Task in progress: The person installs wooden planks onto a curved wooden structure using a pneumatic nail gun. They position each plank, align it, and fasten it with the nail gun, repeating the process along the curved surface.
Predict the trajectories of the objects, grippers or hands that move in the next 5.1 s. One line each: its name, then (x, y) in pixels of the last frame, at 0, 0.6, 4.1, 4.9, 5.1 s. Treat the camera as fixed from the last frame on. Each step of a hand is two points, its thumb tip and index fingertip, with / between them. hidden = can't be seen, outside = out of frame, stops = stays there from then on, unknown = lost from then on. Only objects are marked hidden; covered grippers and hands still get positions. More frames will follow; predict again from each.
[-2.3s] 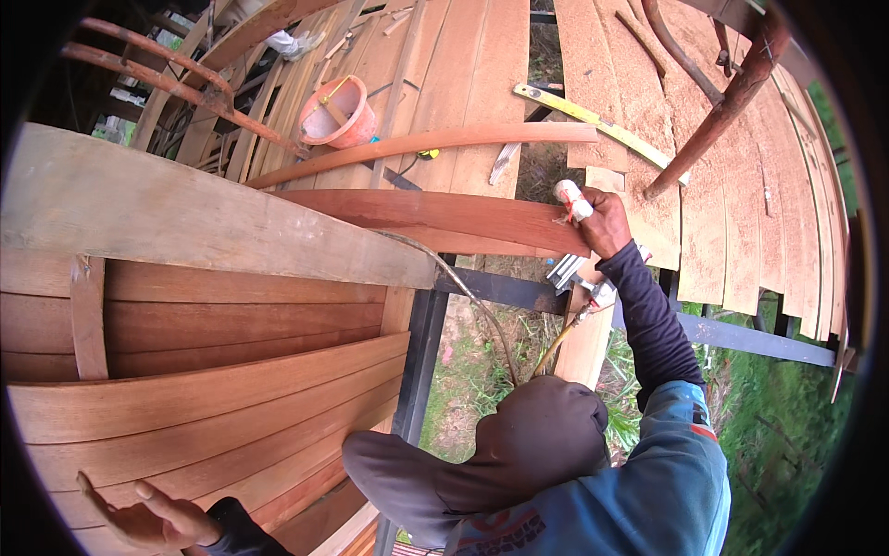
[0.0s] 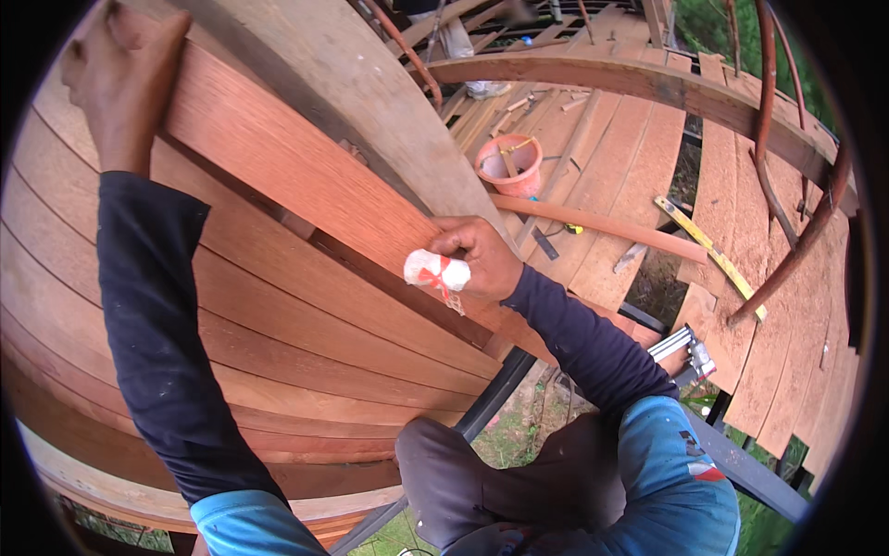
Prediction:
reddish wooden plank: (313, 188) (209, 154) (203, 129) (164, 85) (166, 93)
pneumatic nail gun: (688, 354) (688, 354) (681, 324) outside outside
left hand: (179, 26)/(117, 6) (219, 97)/(195, 73) (189, 122)/(182, 93) (223, 133)/(233, 127) (234, 133)/(232, 127)
right hand: (419, 280)/(425, 270) (390, 281)/(394, 290) (672, 326)/(681, 315) unknown

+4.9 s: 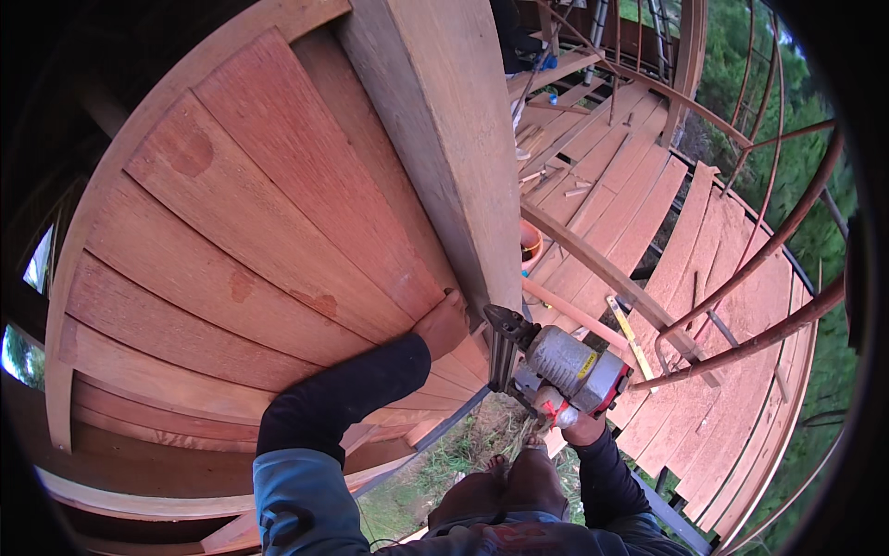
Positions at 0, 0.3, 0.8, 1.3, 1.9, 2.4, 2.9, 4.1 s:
reddish wooden plank: (354, 208) (344, 204) (350, 205) (341, 197) (325, 196) (309, 198) (317, 198) (330, 193)
pneumatic nail gun: (556, 364) (561, 358) (555, 286) (512, 250) (438, 223) (437, 217) (443, 212) (445, 218)
left hand: (457, 326)/(452, 314) (444, 307)/(440, 300) (450, 320)/(450, 309) (447, 317)/(447, 307) (439, 320)/(439, 310) (447, 329)/(446, 321) (443, 329)/(442, 321) (442, 318)/(439, 310)
right hand: (538, 408)/(543, 372) (544, 407)/(544, 365) (549, 350)/(535, 303) (501, 337)/(497, 288) (432, 308)/(439, 258) (435, 308)/(434, 259) (439, 308)/(445, 256) (445, 307)/(448, 256)

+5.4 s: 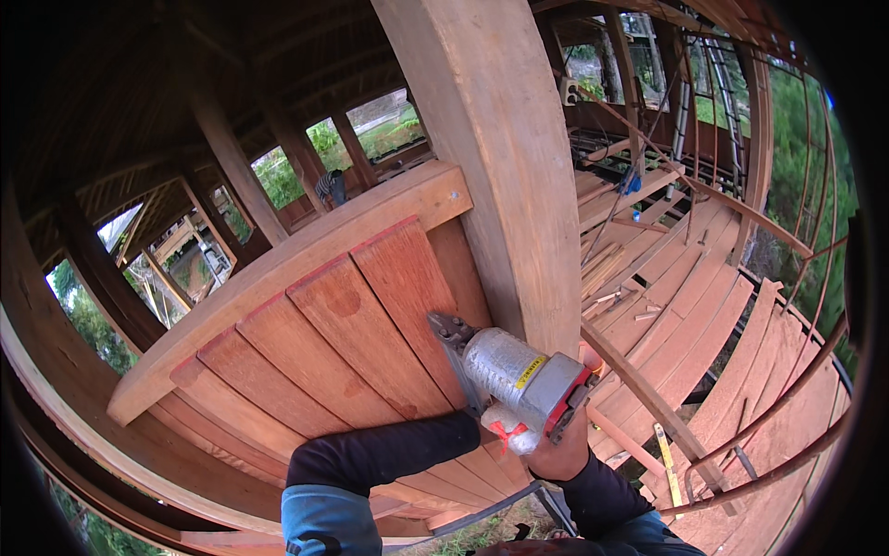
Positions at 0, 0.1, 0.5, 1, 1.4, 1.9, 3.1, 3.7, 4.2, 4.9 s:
reddish wooden plank: (417, 299) (416, 302) (414, 298) (414, 299) (417, 298) (441, 312) (441, 295) (428, 286) (440, 312) (455, 324)
pneumatic nail gun: (510, 373) (513, 372) (512, 369) (512, 369) (516, 370) (592, 364) (483, 399) (510, 375) (510, 320) (475, 316)
left hand: (499, 427)/(498, 420) (492, 432)/(492, 425) (493, 433)/(491, 426) (496, 432)/(494, 425) (492, 433)/(490, 427) (498, 434)/(495, 427) (521, 437)/(518, 432) (499, 438)/(496, 432) stops
right hand: (499, 435)/(508, 402) (500, 431)/(508, 399) (503, 436)/(511, 399) (501, 435)/(510, 397) (499, 433)/(512, 393) (612, 422)/(547, 386) (499, 454)/(496, 395) (502, 449)/(506, 399) (489, 414)/(506, 357) (467, 404)/(476, 350)

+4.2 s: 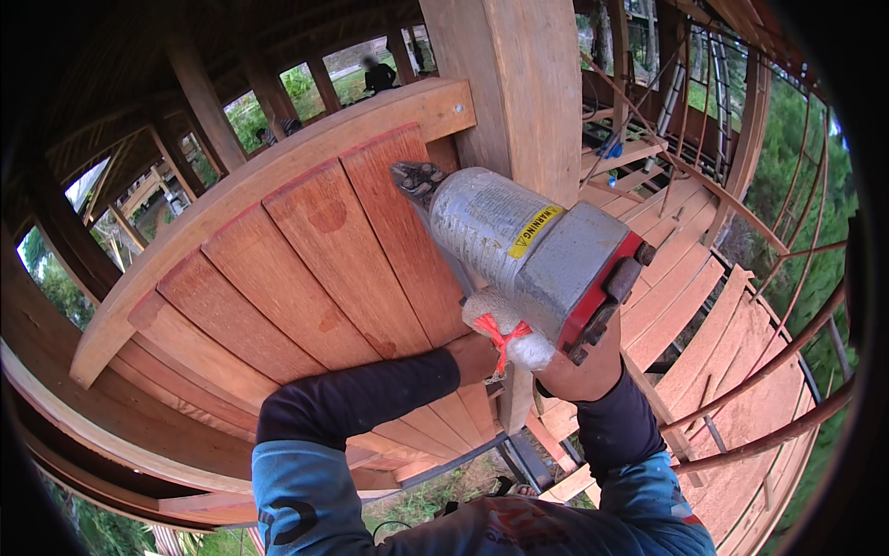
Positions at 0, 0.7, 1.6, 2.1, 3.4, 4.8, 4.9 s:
reddish wooden plank: (417, 250) (432, 262) (432, 256) (435, 257) (407, 277) (402, 309) (406, 306)
pneumatic nail gun: (517, 243) (487, 229) (534, 206) (533, 213) (552, 424) (554, 463) (553, 468)
right hand: (490, 348)/(510, 284) (473, 332)/(485, 268) (506, 295)/(533, 233) (509, 297)/(528, 234) (540, 444)/(546, 419) (540, 482)/(555, 465) (539, 487)/(555, 471)

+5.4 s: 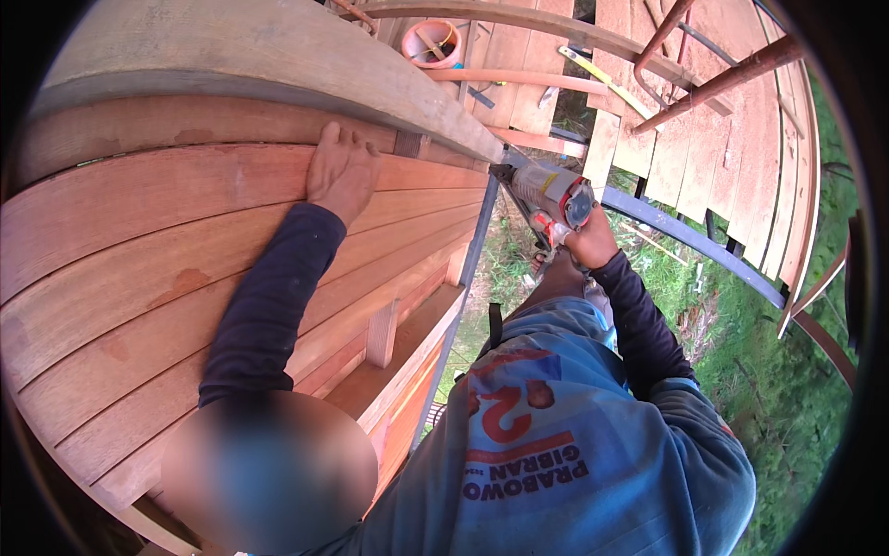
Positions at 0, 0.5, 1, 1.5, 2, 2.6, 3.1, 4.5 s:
reddish wooden plank: (236, 178) (227, 184) (228, 190) (241, 187) (243, 186) (244, 187) (244, 189) (244, 196)
pneumatic nail gun: (549, 195) (530, 152) (501, 190) (476, 197) (466, 200) (461, 200) (460, 203) (463, 189)
left hand: (367, 162)/(366, 159) (367, 166)/(362, 165) (364, 172)/(362, 163) (365, 182)/(366, 157) stops
right hand: (544, 225)/(553, 198) (531, 175)/(531, 161) (503, 199)/(503, 202) (477, 200)/(471, 209) (467, 201)/(458, 210) (464, 198)/(455, 212) (463, 201)/(454, 217) (466, 186)/(455, 197)

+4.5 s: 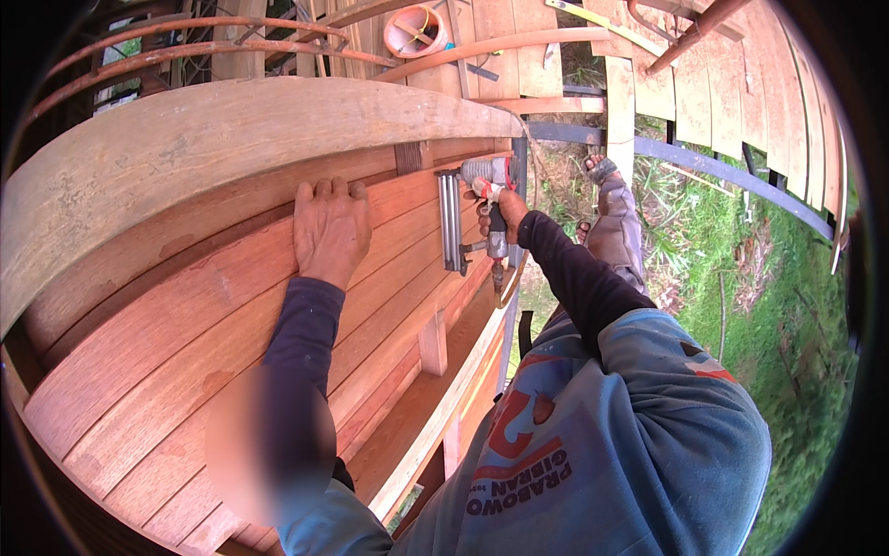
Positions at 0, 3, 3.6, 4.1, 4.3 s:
reddish wooden plank: (253, 264) (221, 459) stops
pneumatic nail gun: (476, 188) (563, 151) (519, 174) (438, 220) (425, 237)
left hand: (365, 223)/(356, 197) (132, 471)/(129, 488) (252, 435)/(235, 466) (338, 374)/(328, 378) (380, 342)/(389, 349)
right hand: (479, 184)/(471, 197) (565, 153)/(566, 155) (522, 184)/(517, 176) (451, 243)/(435, 220) (434, 257)/(419, 235)

